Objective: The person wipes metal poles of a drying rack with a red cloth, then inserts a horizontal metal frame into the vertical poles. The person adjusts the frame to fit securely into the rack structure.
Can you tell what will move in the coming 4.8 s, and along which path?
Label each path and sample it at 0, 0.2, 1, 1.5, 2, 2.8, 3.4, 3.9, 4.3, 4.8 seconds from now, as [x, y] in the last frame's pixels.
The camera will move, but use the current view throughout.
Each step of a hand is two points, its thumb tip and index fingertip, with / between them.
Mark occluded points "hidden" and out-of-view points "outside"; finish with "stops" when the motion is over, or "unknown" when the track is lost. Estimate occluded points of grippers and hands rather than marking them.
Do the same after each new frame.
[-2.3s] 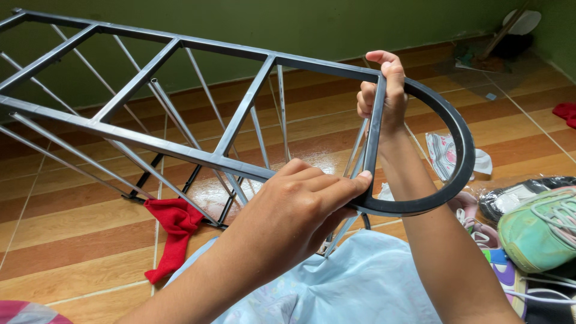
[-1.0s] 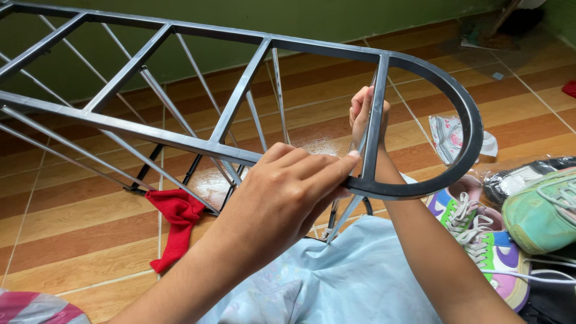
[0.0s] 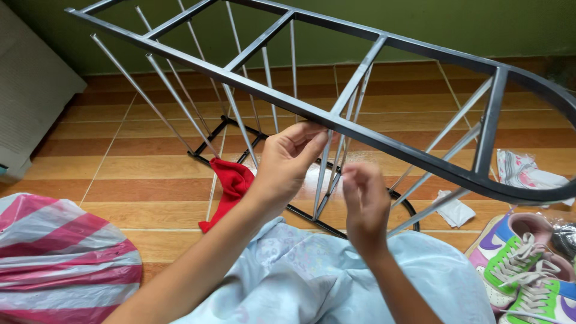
black ladder-shaped rack frame with rounded end: [311, 65] [307, 64] [304, 66] [304, 59] [300, 63] [324, 67] [333, 68] stops
left hand: [326, 138]/[333, 129] [329, 133]/[337, 127] [327, 128]/[338, 124] [331, 134]/[338, 125] [329, 134]/[336, 126] [356, 93]/[355, 54] [377, 89]/[382, 61] [369, 87]/[382, 59] [367, 89]/[380, 58] [366, 91]/[378, 59]
right hand: [347, 178]/[347, 171] [343, 145]/[342, 133] [348, 133]/[349, 127] [348, 134]/[350, 130] [346, 138]/[347, 136] [391, 117]/[384, 86] [382, 87]/[358, 94] [373, 91]/[354, 103] [368, 92]/[351, 101] [367, 94]/[347, 100]

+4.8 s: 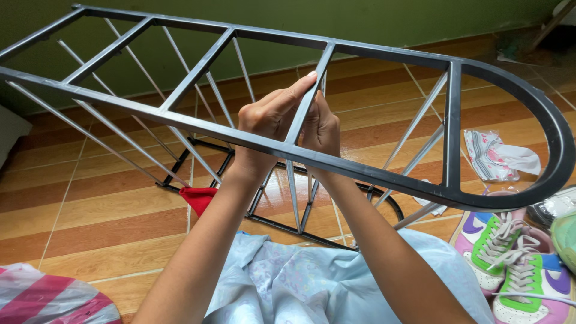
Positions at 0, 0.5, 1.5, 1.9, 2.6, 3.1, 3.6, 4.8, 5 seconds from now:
black ladder-shaped rack frame with rounded end: [267, 85] [265, 86] [263, 88] [264, 92] [257, 89] [247, 85] [242, 87] [239, 84] [240, 83]
silver metal pole: [292, 191] [292, 191] [292, 191] [292, 191] [288, 193] [285, 197] [280, 200] [276, 197] [276, 196]
left hand: [308, 103]/[311, 70] [308, 103]/[309, 72] [296, 111]/[291, 74] [278, 124]/[292, 118] [286, 154]/[291, 146] [290, 148]/[294, 144] [291, 150]/[294, 142] [279, 142]/[280, 135] [282, 145]/[282, 137]
right hand: [311, 104]/[295, 111] [313, 105]/[296, 114] [320, 81]/[311, 115] [321, 82]/[312, 111] [315, 114]/[307, 119] [300, 158]/[291, 124] [302, 158]/[293, 126] [293, 147]/[286, 140] [290, 145]/[283, 142]

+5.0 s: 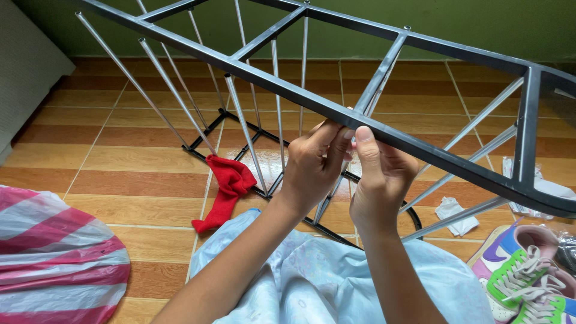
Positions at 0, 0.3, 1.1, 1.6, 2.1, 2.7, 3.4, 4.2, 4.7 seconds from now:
black ladder-shaped rack frame with rounded end: [328, 59] [331, 59] [340, 62] [336, 62] [303, 54] [291, 65] [307, 76] [386, 91] [345, 87]
silver metal pole: [332, 182] [335, 182] [340, 184] [333, 181] [303, 179] [290, 185] [295, 195] [364, 194] [364, 194]
left hand: [351, 132]/[351, 124] [350, 137]/[350, 134] [348, 133]/[354, 103] [355, 135]/[346, 102] [304, 121]/[302, 131] [282, 104]/[288, 138] [287, 115]/[298, 147] [429, 116]/[409, 129] [388, 53]/[403, 33]
right hand: [362, 133]/[354, 129] [373, 127]/[346, 130] [368, 116]/[341, 140] [343, 182]/[333, 165] [446, 195]/[433, 199] [428, 185]/[416, 188] [406, 237]/[391, 226] [427, 201]/[431, 192] [399, 63]/[391, 57]

